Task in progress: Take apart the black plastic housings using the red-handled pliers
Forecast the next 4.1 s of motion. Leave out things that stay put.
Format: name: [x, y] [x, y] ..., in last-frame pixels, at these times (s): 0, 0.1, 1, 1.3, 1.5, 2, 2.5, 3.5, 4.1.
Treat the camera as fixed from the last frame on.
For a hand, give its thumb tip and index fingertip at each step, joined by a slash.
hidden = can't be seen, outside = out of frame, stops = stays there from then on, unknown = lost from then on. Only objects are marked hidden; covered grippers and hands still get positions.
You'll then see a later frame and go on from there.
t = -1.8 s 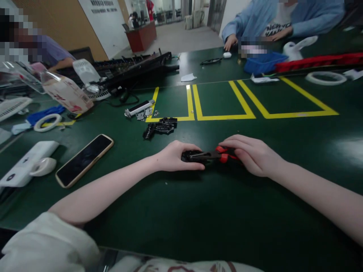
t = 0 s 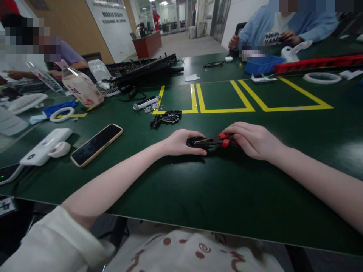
red-handled needle-nose pliers: [223, 141] [223, 142] [223, 141] [223, 142] [224, 142] [229, 137] [228, 141] [228, 140] [224, 143]
left hand: [207, 154]/[208, 143] [207, 154]/[208, 143] [206, 155]/[208, 143] [205, 154]/[207, 143] [205, 154]/[207, 143] [204, 149]/[205, 138] [203, 150]/[206, 130] [196, 158]/[204, 133] [200, 161]/[203, 136]
right hand: [233, 136]/[220, 135] [233, 136]/[220, 135] [232, 137]/[220, 136] [233, 138]/[223, 137] [234, 137]/[223, 136] [239, 134]/[229, 131] [235, 138]/[225, 135] [237, 141]/[226, 133] [233, 144]/[222, 136]

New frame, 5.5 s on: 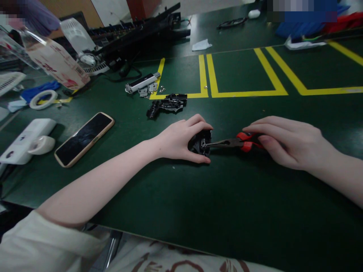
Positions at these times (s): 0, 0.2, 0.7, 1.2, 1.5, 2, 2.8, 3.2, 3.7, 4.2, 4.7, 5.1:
red-handled needle-nose pliers: [243, 142] [243, 141] [245, 141] [244, 142] [242, 142] [243, 143] [243, 142] [245, 143] [248, 140] [252, 145] stops
black plastic housing: [201, 143] [200, 142] [200, 141] [202, 142] [201, 140] [202, 140] [201, 142] [203, 141] [208, 141] [210, 144] [210, 146] [210, 148]
left hand: [209, 162]/[213, 130] [210, 162]/[212, 129] [209, 159]/[212, 128] [213, 163]/[214, 123] [216, 161]/[209, 128] [215, 160]/[210, 127] [216, 161]/[212, 130] [218, 157]/[212, 127] [226, 159]/[215, 130] [224, 164]/[220, 128] [226, 169]/[221, 131] [227, 171]/[220, 134]
right hand: [259, 139]/[243, 133] [259, 136]/[242, 132] [259, 138]/[249, 130] [246, 151]/[245, 134] [244, 152]/[241, 136] [244, 153]/[240, 136] [251, 146]/[243, 132] [252, 146]/[245, 131] [252, 145]/[248, 132] [251, 147]/[251, 137] [252, 148]/[250, 139] [254, 147]/[251, 141]

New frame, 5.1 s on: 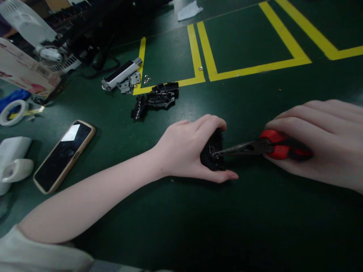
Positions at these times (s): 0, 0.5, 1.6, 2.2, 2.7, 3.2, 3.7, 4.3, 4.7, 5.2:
black plastic housing: [213, 151] [213, 150] [212, 144] [212, 142] [211, 142] [211, 141] [212, 143] [210, 143] [211, 147] [212, 148]
left hand: [238, 182]/[224, 131] [240, 183]/[225, 133] [239, 174]/[227, 129] [236, 173]/[230, 120] [241, 172]/[226, 129] [238, 172]/[228, 122] [237, 174]/[227, 123] [241, 173]/[224, 132] [237, 180]/[228, 128] [235, 179]/[225, 129]
right hand: [271, 144]/[266, 135] [271, 144]/[267, 138] [270, 147]/[268, 140] [270, 147]/[268, 140] [267, 146]/[267, 140] [268, 146]/[264, 138] [267, 145]/[266, 138] [269, 145]/[267, 140] [270, 146]/[268, 141] [275, 148]/[272, 143]

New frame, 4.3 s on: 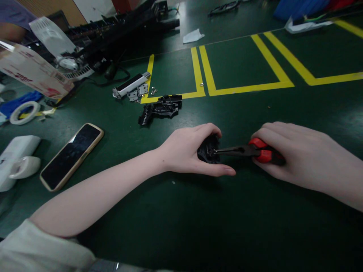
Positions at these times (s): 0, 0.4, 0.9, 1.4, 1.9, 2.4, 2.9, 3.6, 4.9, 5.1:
red-handled needle-nose pliers: [257, 150] [257, 152] [258, 154] [258, 156] [259, 155] [258, 154] [260, 153] [256, 153] [277, 133] [292, 123]
black plastic housing: [209, 150] [210, 153] [210, 154] [210, 155] [211, 154] [211, 154] [212, 153] [211, 153] [206, 141] [209, 146]
left hand: [235, 175]/[221, 141] [232, 182]/[224, 137] [230, 182]/[222, 138] [230, 183]/[224, 139] [231, 183]/[224, 138] [230, 181]/[223, 137] [230, 180]/[223, 137] [230, 178]/[223, 136] [218, 161]/[232, 114] [219, 166]/[234, 117]
right hand: [259, 153]/[258, 149] [260, 155]/[259, 150] [264, 156]/[262, 152] [263, 156]/[257, 150] [262, 156]/[261, 153] [262, 156]/[260, 152] [262, 153]/[260, 148] [258, 155]/[257, 149] [262, 144]/[260, 125] [275, 130]/[269, 117]

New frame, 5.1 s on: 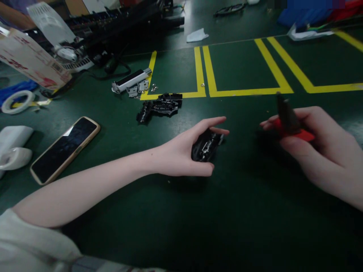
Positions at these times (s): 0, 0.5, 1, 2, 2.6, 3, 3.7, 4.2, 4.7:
red-handled needle-nose pliers: [290, 128] [306, 134] [270, 149] [260, 161] [257, 162] [256, 162] [257, 161] [251, 160] [251, 159]
black plastic housing: [206, 146] [210, 152] [208, 158] [213, 162] [215, 164] [215, 164] [216, 164] [214, 163] [213, 162]
left hand: [215, 167]/[234, 119] [209, 175]/[220, 135] [212, 177]/[232, 143] [232, 186]/[238, 155] [233, 184]/[239, 157] [233, 184]/[239, 156] [237, 187]/[238, 158] [232, 181]/[230, 157] [231, 181]/[224, 156]
right hand: [274, 134]/[268, 121] [287, 137]/[280, 130] [259, 163]/[253, 139] [249, 165]/[246, 148] [248, 166]/[243, 152] [247, 168]/[241, 155] [248, 167]/[243, 153] [242, 166]/[242, 153] [245, 164]/[241, 155]

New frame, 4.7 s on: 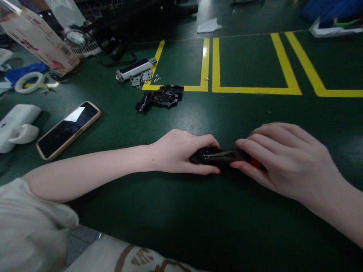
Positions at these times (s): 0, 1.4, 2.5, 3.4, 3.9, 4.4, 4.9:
right hand: [236, 160]/[234, 152] [243, 150]/[240, 144] [240, 150]/[237, 147] [242, 151]/[237, 148] [240, 151]/[237, 149] [243, 150]/[239, 148] [246, 150]/[241, 146]

